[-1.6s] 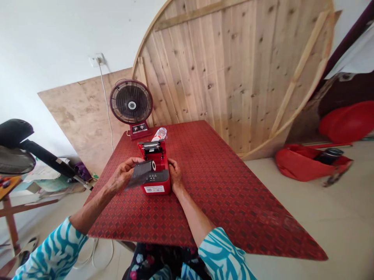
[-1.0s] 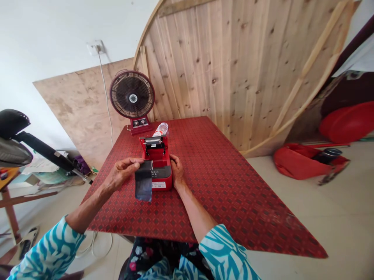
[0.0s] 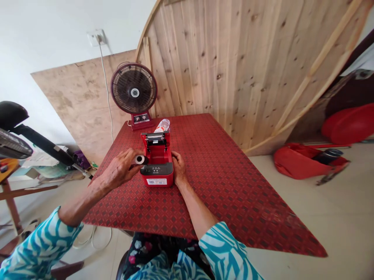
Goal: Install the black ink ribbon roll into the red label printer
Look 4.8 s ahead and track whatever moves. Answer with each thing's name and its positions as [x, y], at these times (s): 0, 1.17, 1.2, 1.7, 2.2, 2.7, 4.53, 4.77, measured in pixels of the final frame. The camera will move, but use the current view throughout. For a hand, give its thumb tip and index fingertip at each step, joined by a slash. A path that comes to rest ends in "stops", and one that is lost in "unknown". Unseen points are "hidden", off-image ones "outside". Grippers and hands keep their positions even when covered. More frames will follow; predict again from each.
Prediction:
black ink ribbon roll: [139, 160] [160, 158] [160, 158] [160, 159] [158, 158] [155, 158] [157, 167] [157, 169]
left hand: [142, 165]/[146, 155] [157, 161]/[161, 159] [157, 161]/[161, 159] [156, 160]/[162, 159] [152, 158]/[159, 157] [153, 154]/[154, 153] [152, 191]/[158, 187] [152, 191]/[158, 188]
right hand: [173, 157]/[170, 152] [172, 156]/[169, 151] [172, 156]/[169, 151] [173, 157]/[170, 152] [173, 157]/[170, 152] [173, 157]/[171, 152] [172, 142]/[170, 140] [170, 144]/[168, 144]

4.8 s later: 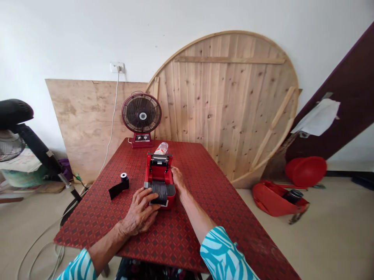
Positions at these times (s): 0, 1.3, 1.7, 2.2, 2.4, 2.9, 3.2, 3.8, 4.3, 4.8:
black ink ribbon roll: [158, 188] hidden hidden hidden hidden [160, 176] stops
left hand: [154, 211]/[160, 207] [149, 176]/[145, 167] [150, 177]/[148, 169] [146, 183]/[148, 172] [147, 184]/[148, 172] [147, 184]/[148, 173] [146, 180]/[146, 170] [161, 180]/[168, 179] [167, 179]/[166, 184] [168, 178]/[167, 181]
right hand: [171, 165]/[169, 165] [172, 175]/[171, 168] [172, 175]/[170, 167] [175, 177]/[172, 171] [175, 176]/[172, 172] stops

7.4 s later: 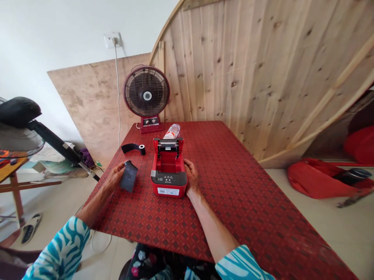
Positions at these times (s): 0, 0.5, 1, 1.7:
black ink ribbon roll: [130, 170] [138, 172] stops
left hand: [130, 166]/[133, 165] [137, 166]/[142, 162] unknown

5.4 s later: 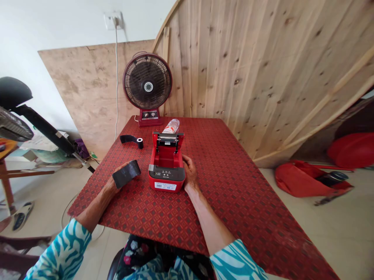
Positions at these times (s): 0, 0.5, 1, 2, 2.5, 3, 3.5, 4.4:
black ink ribbon roll: hidden [133, 169] [134, 171] [150, 181] [155, 194] [148, 182] [158, 201] [153, 195]
right hand: [182, 161]/[180, 156] [182, 161]/[180, 156] [183, 161]/[180, 156] [182, 160]/[180, 155] [182, 161]/[180, 156] [166, 191]/[170, 169] [172, 180]/[169, 180] [195, 226]/[179, 215]

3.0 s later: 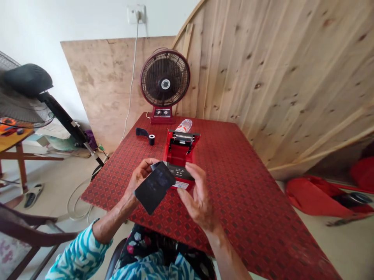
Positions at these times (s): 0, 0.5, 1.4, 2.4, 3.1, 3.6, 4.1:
black ink ribbon roll: [163, 177] [173, 196] [167, 190] [190, 174] [172, 182] [179, 153] [178, 157]
left hand: [163, 174]/[157, 165] [172, 204]/[171, 187] [165, 193]/[164, 174] [153, 205]/[154, 204] [172, 192]/[170, 189] [176, 158]/[174, 154] [174, 162]/[176, 158]
right hand: [180, 188]/[186, 166] [187, 178]/[182, 178] [215, 224]/[199, 212] [198, 180]/[196, 174] [180, 196]/[179, 186] [223, 168]/[219, 164] [207, 171]/[202, 167]

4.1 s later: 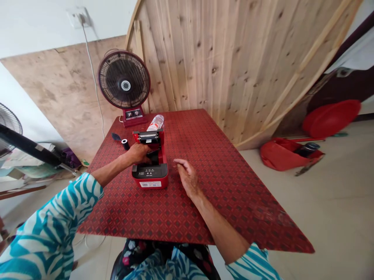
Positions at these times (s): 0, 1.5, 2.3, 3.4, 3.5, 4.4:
black ink ribbon roll: [151, 157] [149, 167] hidden hidden [149, 161] [149, 161]
left hand: [149, 163]/[150, 159] [147, 184]/[151, 180] [134, 157]/[133, 151] [137, 169]/[139, 156] [137, 169]/[139, 156] [144, 162]/[148, 152]
right hand: [178, 164]/[174, 161] [170, 135]/[170, 129] [164, 158]/[163, 147] [170, 161]/[166, 156] [170, 161]/[167, 156] [167, 160]/[163, 154]

